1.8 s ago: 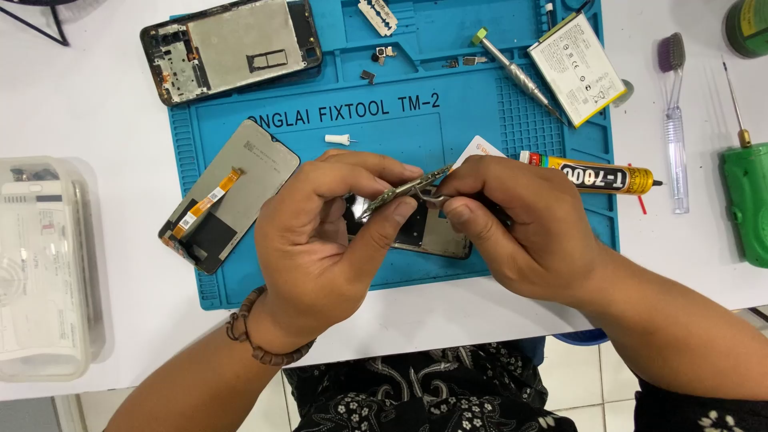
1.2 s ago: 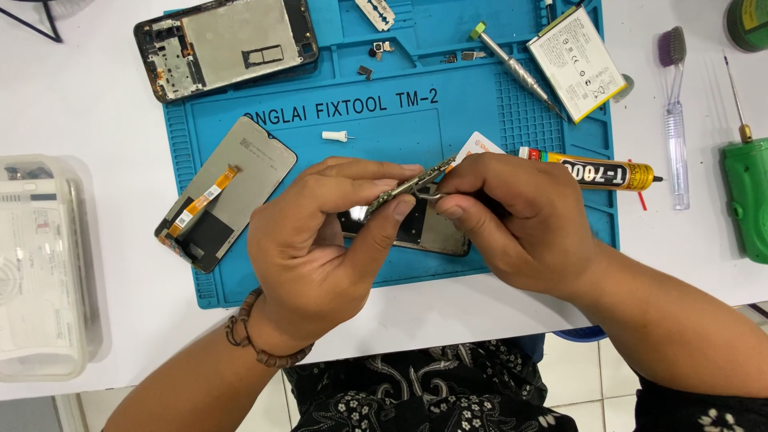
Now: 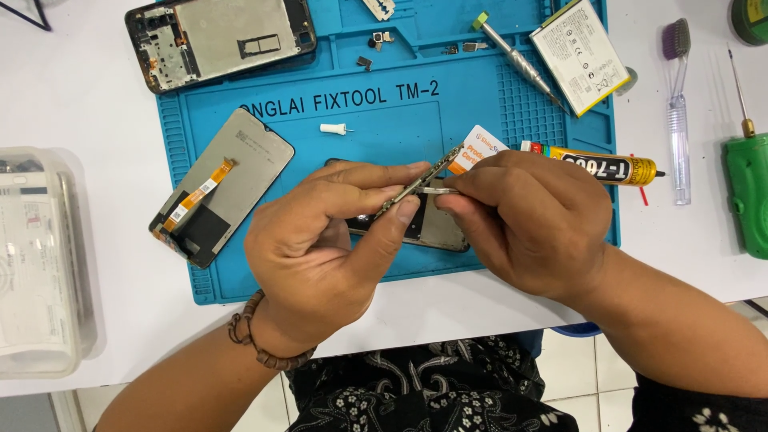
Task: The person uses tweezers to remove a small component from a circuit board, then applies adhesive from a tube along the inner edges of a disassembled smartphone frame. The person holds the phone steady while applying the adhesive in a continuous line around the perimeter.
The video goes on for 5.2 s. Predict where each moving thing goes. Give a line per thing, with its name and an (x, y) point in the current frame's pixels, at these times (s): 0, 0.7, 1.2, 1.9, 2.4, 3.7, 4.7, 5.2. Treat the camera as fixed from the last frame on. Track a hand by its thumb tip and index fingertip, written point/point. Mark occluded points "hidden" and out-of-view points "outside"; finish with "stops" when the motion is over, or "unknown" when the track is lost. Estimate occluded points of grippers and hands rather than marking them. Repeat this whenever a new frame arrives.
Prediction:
green circuit board: (416, 184) (414, 176) (410, 173) (417, 174) (423, 171) (413, 151) (408, 153) (405, 151)
curved metal tweezers: (442, 191) (444, 183) (437, 180) (436, 185) (440, 193) (425, 174) (415, 173) (410, 170)
left hand: (411, 207)/(397, 205) (409, 198)/(395, 195) (403, 193)/(389, 190) (410, 198)/(397, 196) (413, 202)/(404, 197) (403, 181)/(385, 174) (395, 181)/(385, 179) (387, 178)/(381, 180)
right hand: (447, 201)/(461, 188) (449, 184)/(455, 176) (463, 179)/(437, 161) (468, 181)/(439, 167) (457, 199)/(440, 193) (449, 180)/(437, 173) (434, 185)/(431, 164) (433, 181)/(425, 163)

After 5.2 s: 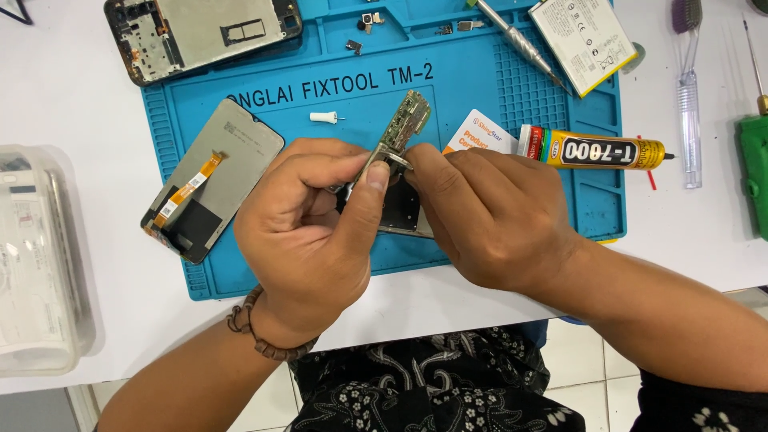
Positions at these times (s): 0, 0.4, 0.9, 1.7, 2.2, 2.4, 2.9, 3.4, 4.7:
green circuit board: (394, 139) (386, 136) (382, 133) (379, 129) (381, 124) (382, 128) (378, 118) (404, 158) (405, 173)
curved metal tweezers: (401, 160) (393, 157) (389, 153) (386, 150) (386, 147) (388, 149) (432, 140) (490, 152) (514, 177)
left hand: (376, 169)/(369, 171) (370, 164)/(363, 170) (364, 158)/(357, 164) (362, 157)/(354, 164) (361, 156)/(354, 159) (360, 159)/(356, 162) (343, 143)/(339, 130) (371, 169)/(366, 155) (369, 163)/(387, 160)
right hand: (425, 171)/(417, 152) (424, 170)/(409, 151) (415, 167)/(405, 145) (404, 163)/(401, 140) (402, 159)/(399, 137) (402, 167)/(400, 141) (440, 156)/(433, 134) (464, 158)/(466, 165) (447, 172)/(459, 183)

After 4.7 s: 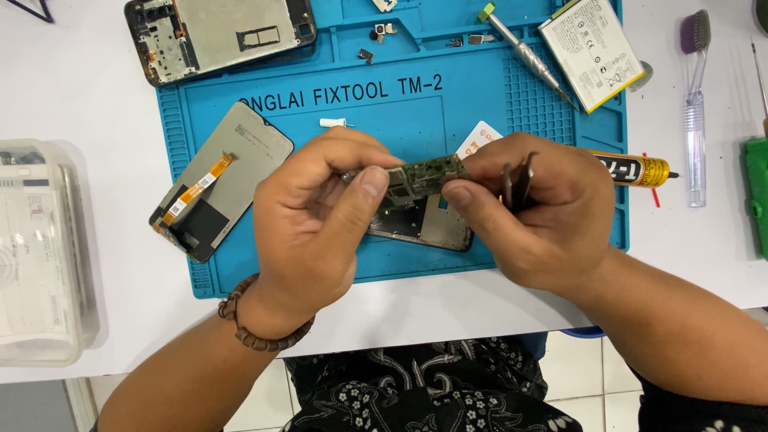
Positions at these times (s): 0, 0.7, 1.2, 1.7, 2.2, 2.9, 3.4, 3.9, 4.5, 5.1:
green circuit board: (410, 181) (416, 180) (419, 188) (416, 167) (367, 128) (342, 115) (267, 99) (213, 152) (212, 156) (212, 160)
curved metal tweezers: (517, 188) (519, 144) (504, 148) (514, 144) outside (716, 214) (731, 212) (758, 208) stops
yellow T-7000 adhesive tube: (624, 169) (624, 169) (624, 169) (624, 169) (624, 169) (624, 169) (601, 183) (685, 313) (662, 278) (689, 279)
black and silver smartphone frame: (410, 221) (410, 221) (410, 221) (410, 221) (410, 221) (410, 221) (410, 221) (410, 221) (410, 221) (395, 217)
left hand: (375, 171)/(393, 168) (377, 189)/(395, 148) (384, 206)/(404, 158) (388, 180)/(398, 142) (341, 130)/(351, 96) (324, 101)/(316, 63) (253, 78)/outside (205, 138)/(201, 98) (319, 231)/(305, 154) (364, 261)/(347, 124)
right hand: (452, 181)/(463, 193) (468, 164)/(471, 174) (459, 168)/(462, 188) (462, 157)/(473, 179) outside/(763, 95) (711, 215)/(733, 199) (648, 169)/(613, 145) (600, 251)/(696, 267) (596, 251)/(649, 214) (618, 239)/(665, 203)

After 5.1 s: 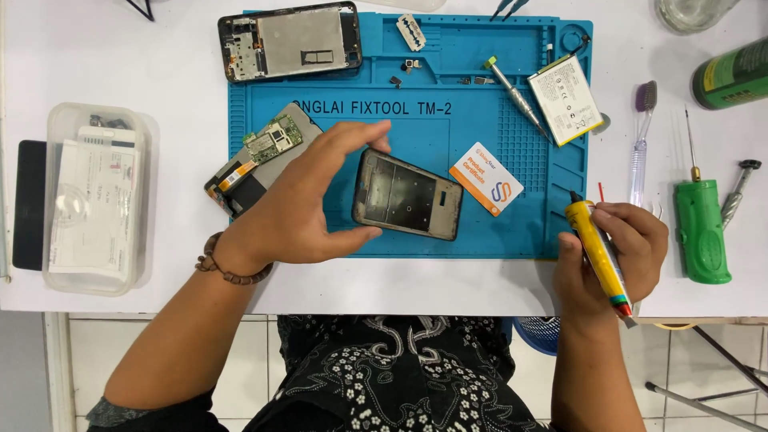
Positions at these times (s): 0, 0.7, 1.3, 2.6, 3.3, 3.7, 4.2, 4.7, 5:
yellow T-7000 adhesive tube: (599, 257) (634, 296) (594, 301) (580, 311) (576, 307) (569, 299) (554, 287) (529, 258) (479, 202)
black and silver smartphone frame: (408, 197) (418, 282) (417, 316) (413, 323) (411, 320) (409, 315) (401, 305) (396, 279) (394, 228)
left hand: (382, 227)/(387, 127) (386, 241)/(449, 181) (380, 282)/(457, 223) (375, 290)/(454, 228) (375, 284)/(450, 224) (372, 275)/(446, 219) (363, 263)/(432, 207) (363, 234)/(419, 189) (385, 191)/(397, 145)
right hand: (564, 235)/(599, 214) (567, 290)/(595, 248) (521, 304)/(536, 257) (512, 306)/(521, 261) (511, 300)/(520, 255) (506, 293)/(515, 249) (497, 278)/(506, 240) (467, 244)/(483, 214) (433, 194)/(441, 169)

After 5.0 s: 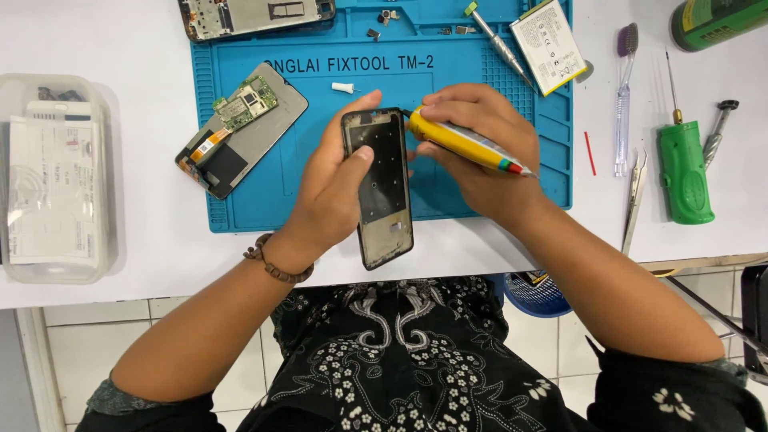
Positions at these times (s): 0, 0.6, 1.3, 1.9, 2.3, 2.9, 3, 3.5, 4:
yellow T-7000 adhesive tube: (468, 144) (440, 137) (447, 133) (446, 132) (447, 133) (444, 137) (444, 138) (442, 153) (446, 167)
right hand: (419, 144)/(426, 116) (407, 140)/(408, 109) (408, 138)/(413, 104) (407, 135)/(410, 104) (407, 136)/(412, 105) (405, 138)/(406, 112) (406, 139)/(405, 112) (407, 152)/(407, 126) (410, 164)/(410, 140)

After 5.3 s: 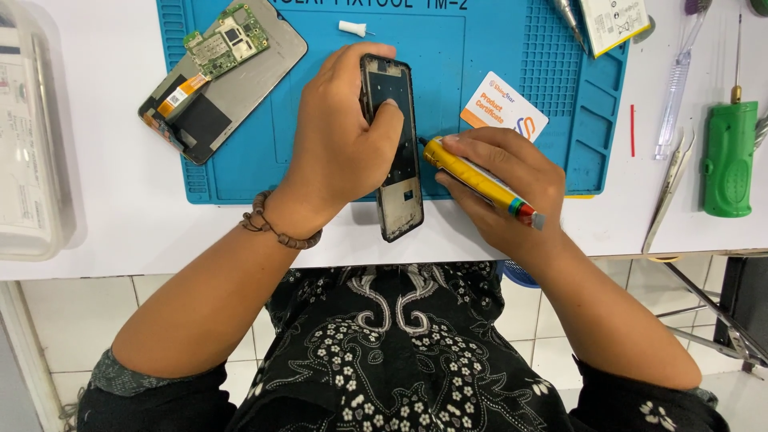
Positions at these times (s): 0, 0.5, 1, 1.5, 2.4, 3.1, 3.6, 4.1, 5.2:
yellow T-7000 adhesive tube: (480, 181) (475, 144) (475, 147) (475, 153) (484, 145) (486, 146) (486, 150) (487, 148) (481, 164)
black and silver smartphone frame: (396, 146) (394, 106) stops
left hand: (386, 101)/(392, 58) (388, 56)/(391, 14) (382, 50)/(384, 7) (384, 52)/(384, 7) (385, 49)/(385, 13) stops
right hand: (436, 173)/(448, 144) (433, 137)/(440, 106) (431, 139)/(446, 103) (432, 139)/(444, 113) (431, 137)/(447, 103) (435, 136)/(448, 106) (435, 138)/(449, 112) (434, 138)/(448, 109) (434, 150)/(446, 125)

